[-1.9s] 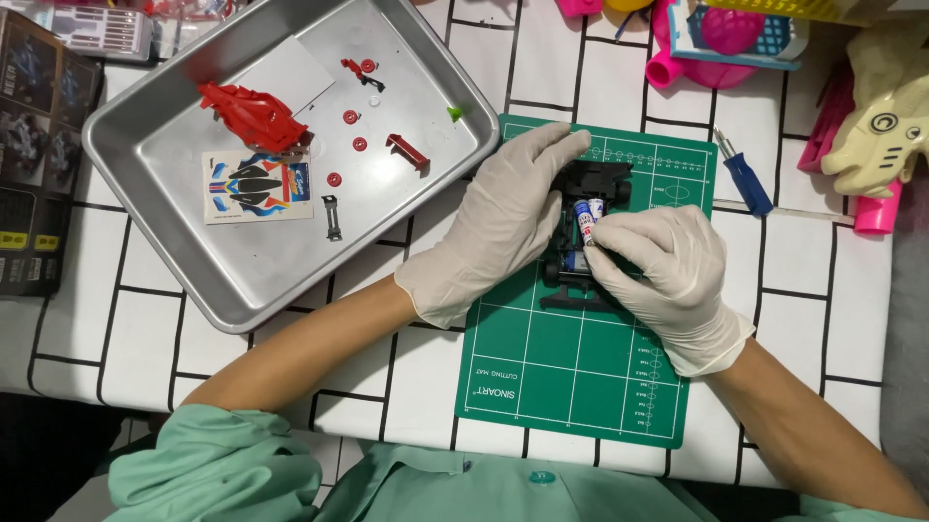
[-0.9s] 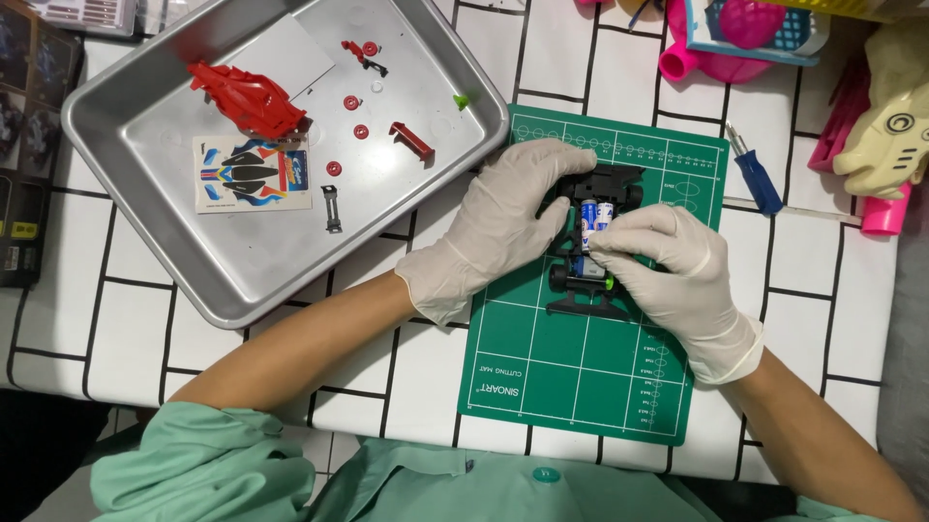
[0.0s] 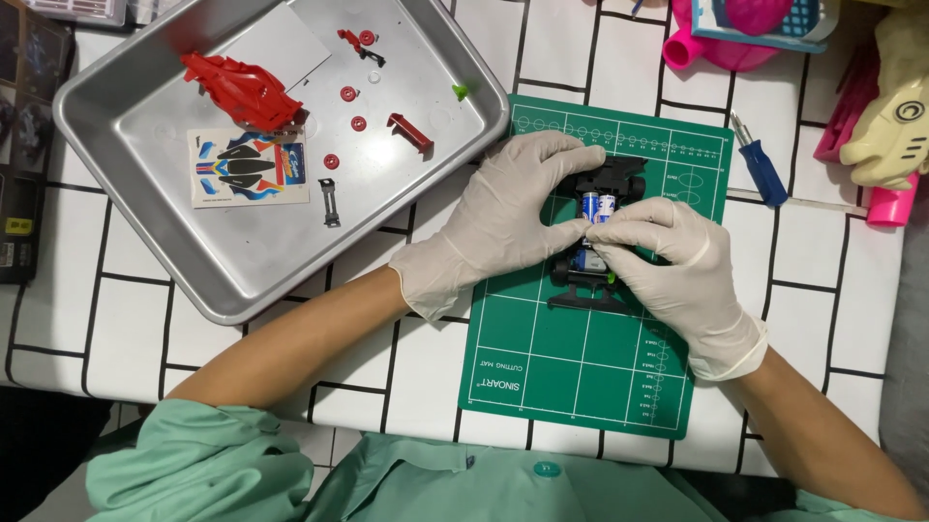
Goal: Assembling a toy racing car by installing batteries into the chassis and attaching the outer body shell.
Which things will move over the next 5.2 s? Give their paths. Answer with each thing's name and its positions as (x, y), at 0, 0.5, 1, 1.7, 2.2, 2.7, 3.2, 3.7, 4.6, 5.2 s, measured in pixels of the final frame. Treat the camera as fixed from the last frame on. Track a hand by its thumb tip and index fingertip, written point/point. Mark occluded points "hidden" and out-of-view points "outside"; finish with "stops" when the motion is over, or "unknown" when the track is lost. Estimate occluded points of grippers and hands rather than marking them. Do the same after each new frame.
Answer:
black toy car chassis: (595, 235) (596, 233) (598, 232) (598, 228) (607, 232) (602, 224) (604, 217) (601, 220) stops
blue and white AA battery: (605, 212) (606, 209) (608, 209) (606, 215) (617, 229) (612, 222) (614, 213) stops
left hand: (586, 232)/(601, 156) (588, 231)/(601, 155) (588, 225)/(599, 141) (596, 220)/(575, 136) (607, 234)/(602, 148) (601, 227)/(578, 126) (616, 237)/(602, 192) (618, 236)/(599, 206) (610, 233)/(582, 210) (609, 239)/(583, 214)
right hand: (595, 238)/(593, 235) (592, 239)/(595, 228) (589, 239)/(595, 225) (637, 204)/(651, 179) (632, 233)/(665, 205) (606, 238)/(670, 197) (605, 231)/(678, 196) (605, 229)/(679, 194) (611, 219)/(675, 211) (611, 222)/(650, 208)

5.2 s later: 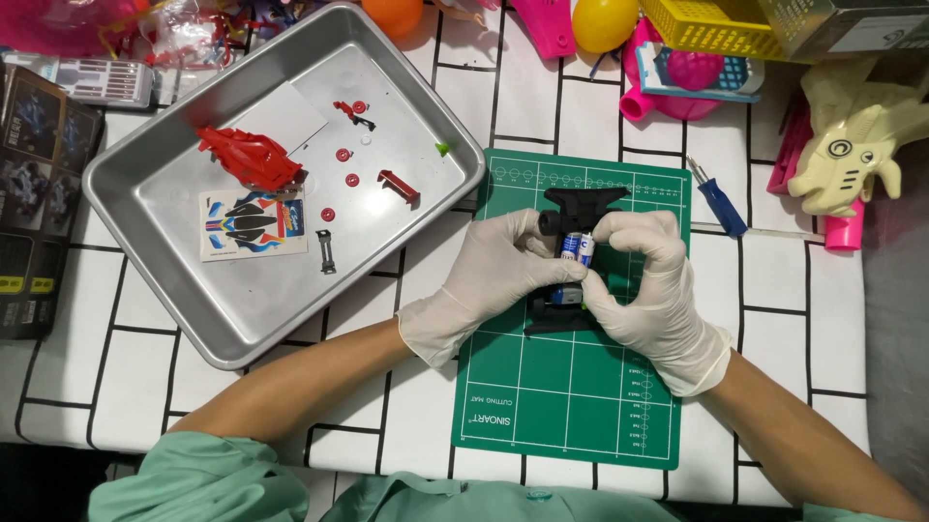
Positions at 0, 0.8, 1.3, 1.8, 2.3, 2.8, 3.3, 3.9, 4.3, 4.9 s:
black toy car chassis: (572, 261) (583, 254) (582, 256) (577, 261) (577, 261) (586, 259) (586, 255) (586, 276) stops
blue and white AA battery: (569, 254) (578, 246) (581, 250) (581, 253) (587, 259) (594, 264) (665, 225) (627, 227) (599, 254) (580, 246)
blue and white AA battery: (585, 252) (618, 244) (624, 246) (630, 249) (637, 253) (645, 265) (664, 250) (686, 231) (658, 251) (621, 260)
left hand: (583, 275)/(558, 253) (571, 257)/(572, 234) (568, 266)/(580, 232) (567, 271)/(575, 242) (566, 273)/(577, 242) (573, 270)/(577, 239) (565, 263)/(557, 165) (569, 279)/(546, 187) (600, 285)/(595, 220) (588, 263)/(591, 228)
right hand: (583, 259)/(614, 246) (612, 241)/(634, 213) (582, 266)/(616, 206) (575, 266)/(616, 186) (579, 268)/(626, 192) (599, 258)/(604, 215) (688, 196)/(677, 182) (641, 226)/(647, 198) (608, 250)/(612, 218) (620, 247)/(632, 241)

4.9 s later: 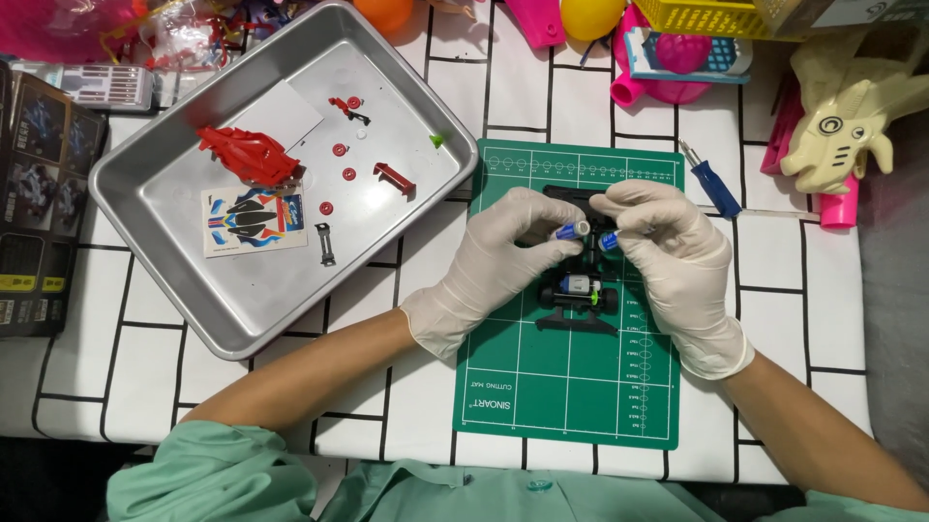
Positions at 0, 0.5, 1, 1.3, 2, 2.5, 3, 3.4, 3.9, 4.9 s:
blue and white AA battery: (570, 229) (581, 252) (534, 189) (382, 149) (407, 140) (433, 154) stops
blue and white AA battery: (611, 241) (614, 242) (567, 190) (406, 169) (409, 162) (418, 169) stops
left hand: (578, 245)/(580, 210) (597, 270)/(595, 238) (524, 208)/(548, 182) (369, 164)/(385, 164) (379, 160)/(402, 154) (380, 168)/(429, 147) (289, 137)/(337, 89) (337, 115)/(343, 131) (289, 174)/(260, 123) (256, 186)/(255, 157)
right hand: (609, 228)/(620, 221) (598, 246)/(616, 214) (664, 198)/(677, 163) (656, 201)/(665, 170) (648, 204)/(651, 178) (645, 205)/(647, 180) stops

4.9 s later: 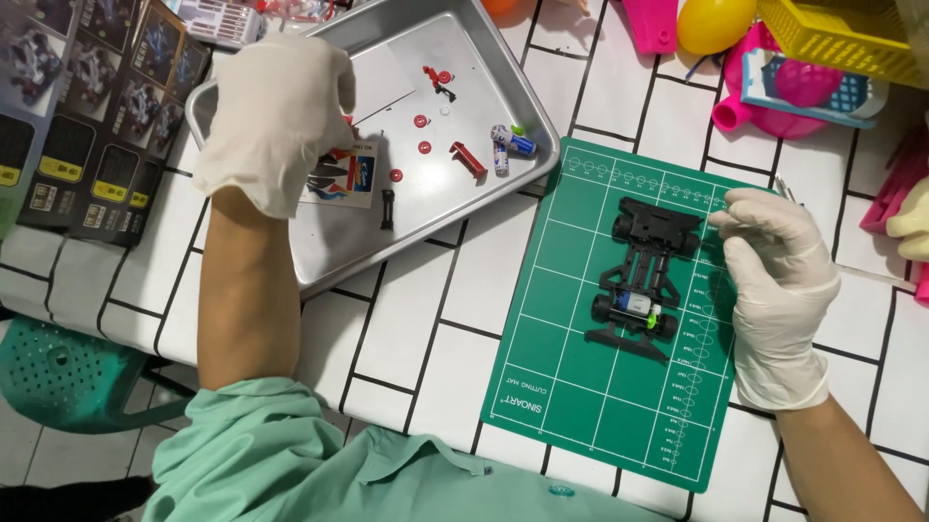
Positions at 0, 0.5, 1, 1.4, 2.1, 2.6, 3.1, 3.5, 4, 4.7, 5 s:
black battery retaining clip: (388, 209) (389, 213) (573, 226) (659, 256) (658, 252) (647, 259) (645, 259) (646, 260) (652, 261) stops
red car body shell: (343, 128) (296, 123) stops
left hand: (340, 143)/(345, 114) (376, 159)/(390, 155) (541, 194)/(558, 199) (628, 221)/(645, 230) (629, 266)/(665, 221) (616, 271)/(650, 230) (618, 269)/(645, 242) stops
right hand: (732, 237)/(741, 216) (733, 236)/(742, 214) (724, 243)/(742, 226) (672, 276)/(680, 250) (666, 268)/(672, 257) (668, 268)/(663, 266) (670, 269)/(661, 267) (669, 271)/(660, 264) (668, 275)/(666, 267) (692, 264)/(668, 263) (672, 271)/(665, 260)

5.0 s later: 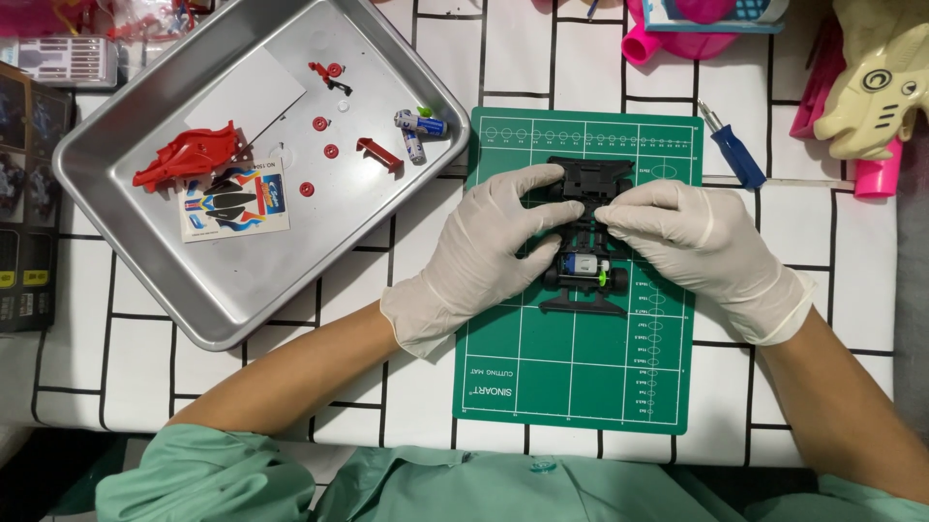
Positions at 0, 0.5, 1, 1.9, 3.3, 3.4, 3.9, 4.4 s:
red car body shell: (190, 155) (190, 155) (190, 155) hidden (519, 139) (548, 146) (611, 170) (631, 217)
left hand: (554, 233)/(577, 208) (555, 235)/(580, 215) (557, 234)/(576, 220) (262, 153)/(227, 131) (457, 118)/(497, 64) (487, 119)/(518, 77) (544, 192)/(575, 139) (580, 257)/(591, 241)
right hand: (610, 225)/(600, 216) (605, 227)/(599, 216) (605, 226)/(600, 215) (616, 217)/(614, 215) (639, 211)/(653, 166) (631, 244)/(651, 158) (671, 180)/(678, 146) (691, 159)/(694, 131)

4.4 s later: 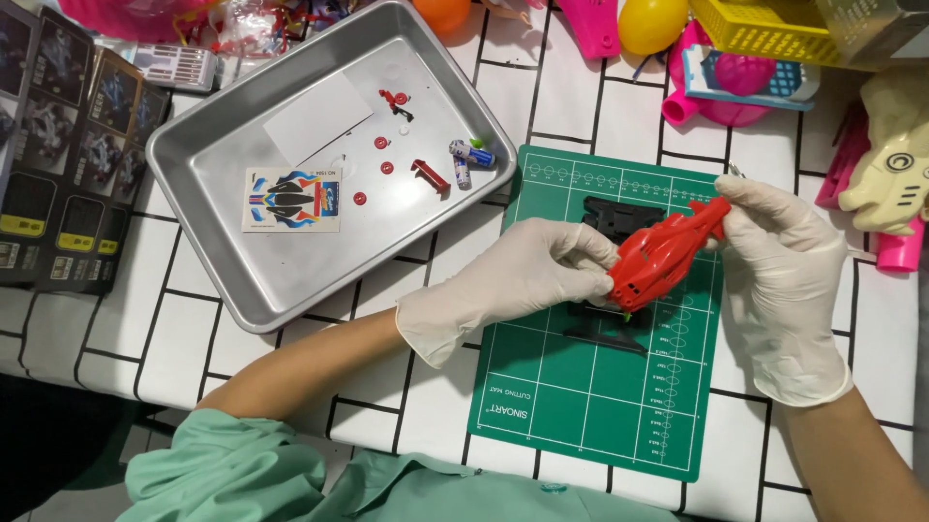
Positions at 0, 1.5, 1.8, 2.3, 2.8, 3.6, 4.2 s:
red car body shell: (662, 255) (690, 241) (697, 240) (712, 253) (688, 250) (673, 259) (676, 258)
small red plastic piece: (388, 97) (394, 96) (464, 123) (640, 190) (629, 195) (641, 219) (642, 223)
left hand: (609, 288)/(621, 275) (352, 121)/(397, 106) (410, 106)/(410, 76) (646, 211)/(665, 176) (633, 195)/(650, 169) (649, 228)/(665, 190) (655, 224)/(674, 198)
right hand: (721, 211)/(726, 187) (700, 242)/(694, 180) (710, 237)/(696, 176) (650, 300)/(698, 187) (659, 285)/(682, 199) (649, 298)/(677, 215) (647, 293)/(673, 218)

